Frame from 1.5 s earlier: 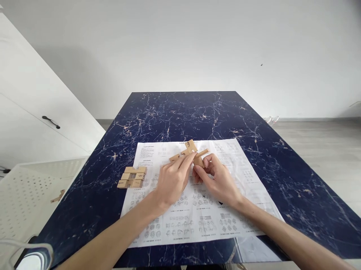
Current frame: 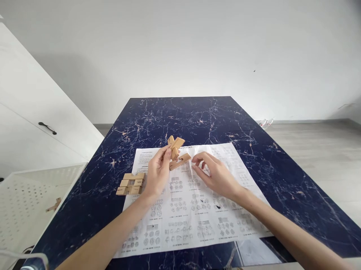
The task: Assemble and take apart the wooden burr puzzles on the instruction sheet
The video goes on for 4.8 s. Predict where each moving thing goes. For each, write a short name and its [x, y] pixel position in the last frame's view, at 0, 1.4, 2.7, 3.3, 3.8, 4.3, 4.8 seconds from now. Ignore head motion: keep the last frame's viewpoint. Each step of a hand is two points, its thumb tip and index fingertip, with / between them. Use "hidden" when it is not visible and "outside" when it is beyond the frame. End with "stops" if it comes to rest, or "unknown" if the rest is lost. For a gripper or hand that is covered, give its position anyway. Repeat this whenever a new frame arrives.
interlocked wooden puzzle slats: [175, 146] [179, 151] [181, 152] [183, 156] [179, 159] stops
slotted wooden puzzle slat: [180, 161] [197, 144] [201, 142] [196, 147] [189, 152] [186, 156] [184, 158]
left hand: [171, 149]/[176, 147] [177, 155]/[181, 152] [181, 156]/[184, 151] [189, 163]/[184, 152] [188, 164]/[183, 153] [187, 164]/[182, 157] [186, 165]/[173, 145]
right hand: [194, 166]/[192, 165] [201, 145]/[201, 151] [204, 144]/[203, 151] [200, 149]/[197, 158] [196, 153]/[190, 151] [192, 156]/[193, 156] [189, 158]/[198, 161]

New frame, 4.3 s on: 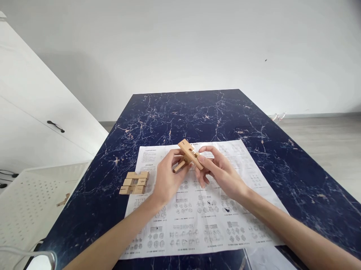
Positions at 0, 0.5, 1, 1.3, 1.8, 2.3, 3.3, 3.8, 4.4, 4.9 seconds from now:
interlocked wooden puzzle slats: [184, 160] [183, 160] [186, 157] [187, 156] [187, 157] [185, 158] [183, 163] [203, 154] [262, 151] [262, 151]
slotted wooden puzzle slat: [191, 154] [190, 157] [188, 158] [189, 157] [190, 159] [188, 159] [185, 167] [203, 155] [261, 152] [261, 152]
left hand: [192, 163]/[187, 156] [191, 164]/[178, 143] [190, 163]/[191, 144] [191, 163]/[191, 142] [191, 166]/[190, 143] [187, 165]/[191, 149] [194, 173]/[181, 163] [194, 172]/[182, 145] [145, 194]/[137, 163] [149, 194]/[143, 177]
right hand: [199, 155]/[200, 155] [195, 158]/[204, 160] [195, 157]/[205, 160] [195, 157]/[206, 161] [195, 157]/[204, 163] [194, 158]/[201, 164] [191, 163]/[193, 169] [213, 149]/[215, 152] [259, 173]/[270, 168] [251, 199]/[252, 190]

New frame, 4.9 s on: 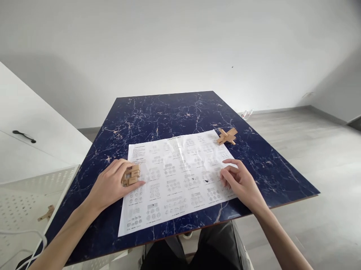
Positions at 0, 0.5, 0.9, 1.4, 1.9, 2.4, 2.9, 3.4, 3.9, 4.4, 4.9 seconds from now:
notched wooden block: [132, 168] [166, 170] [171, 168] [173, 179] [170, 181] [167, 181] [165, 182] [163, 188] [160, 182] [163, 184] [160, 182]
notched wooden block: [132, 174] [168, 176] [175, 174] [180, 179] stops
notched wooden block: [131, 181] [170, 182] [178, 179] [188, 186] [188, 187] [193, 182] [194, 181] [195, 182] [203, 178] [206, 181] [205, 178]
left hand: [143, 182]/[136, 170] [183, 183]/[168, 170] [190, 181]/[170, 161] [181, 197]/[174, 166] [176, 192]/[168, 166] [172, 191]/[166, 169] [171, 191]/[163, 171] [173, 187]/[163, 191] [162, 176]/[171, 172] [166, 181]/[172, 174] [163, 185]/[170, 187]
right hand: [221, 170]/[223, 166] [223, 169]/[222, 167] [222, 170]/[221, 169] [217, 177]/[216, 178] [191, 198]/[185, 174] [193, 192]/[191, 172] [193, 189]/[193, 171] [192, 190]/[193, 172] [197, 184]/[202, 168] [197, 184]/[203, 181] [202, 180]/[201, 176]

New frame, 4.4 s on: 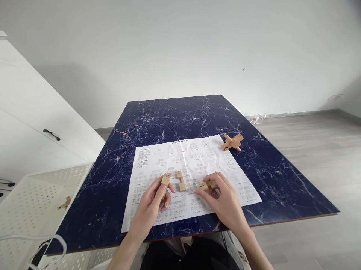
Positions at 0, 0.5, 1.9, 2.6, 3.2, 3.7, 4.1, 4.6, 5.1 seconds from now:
notched wooden block: [165, 184] [162, 183] [162, 183] [165, 182] [172, 183] [173, 183] [174, 183] [175, 182] [179, 186]
notched wooden block: [208, 185] [206, 183] [206, 179] [205, 179] [205, 179] [203, 182] [202, 180] [196, 184] [195, 187]
left hand: [167, 183]/[174, 176] [164, 186]/[171, 188] [165, 186]/[168, 176] [168, 185]/[172, 178] [173, 188]/[178, 185] [172, 189]/[179, 188] [170, 188]/[176, 182] [170, 188]/[176, 183] [172, 189]/[179, 190]
right hand: [197, 187]/[204, 186] [203, 184]/[202, 180] [208, 182]/[204, 182] [206, 183]/[204, 178] [206, 184]/[204, 178] [204, 186]/[201, 182] [205, 185]/[200, 182] [203, 187]/[200, 181] [200, 192]/[199, 188]

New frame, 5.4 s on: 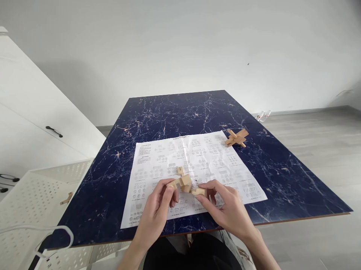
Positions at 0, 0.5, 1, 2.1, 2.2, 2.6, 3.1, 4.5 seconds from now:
notched wooden block: [180, 181] [176, 182] [176, 183] [168, 180] [164, 176] stops
notched wooden block: [180, 173] [180, 173] [180, 173] [180, 173] [180, 173] [180, 173] [180, 173] [188, 182]
notched wooden block: [193, 190] [187, 187] [187, 186] [199, 178] [200, 179] [195, 182] [185, 192] [208, 180]
left hand: [173, 186]/[180, 185] [180, 193]/[177, 172] [181, 194]/[175, 170] [172, 186]/[170, 176] [170, 185]/[165, 175] [165, 179]/[159, 170] [173, 191]/[177, 184] [199, 187]/[191, 185]
right hand: [198, 195]/[198, 192] [188, 192]/[190, 188] [189, 191]/[190, 187] [204, 185]/[204, 180] [206, 185]/[205, 180] [204, 187]/[200, 181] [194, 194]/[188, 189] [215, 186]/[213, 180]

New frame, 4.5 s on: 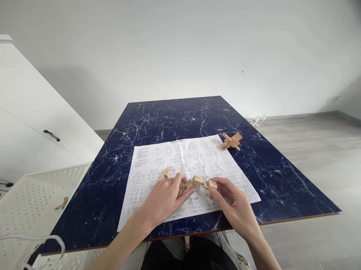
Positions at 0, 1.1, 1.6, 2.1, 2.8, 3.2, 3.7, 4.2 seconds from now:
notched wooden block: [184, 184] [178, 178] [181, 181] [184, 185] [184, 187] [182, 186] [178, 187] [176, 188]
left hand: [195, 190]/[188, 188] [179, 178]/[187, 170] [186, 186]/[186, 169] [187, 186]/[189, 190] [188, 188]/[190, 200] [186, 188]/[193, 192] [184, 190]/[187, 187] [182, 188]/[187, 187]

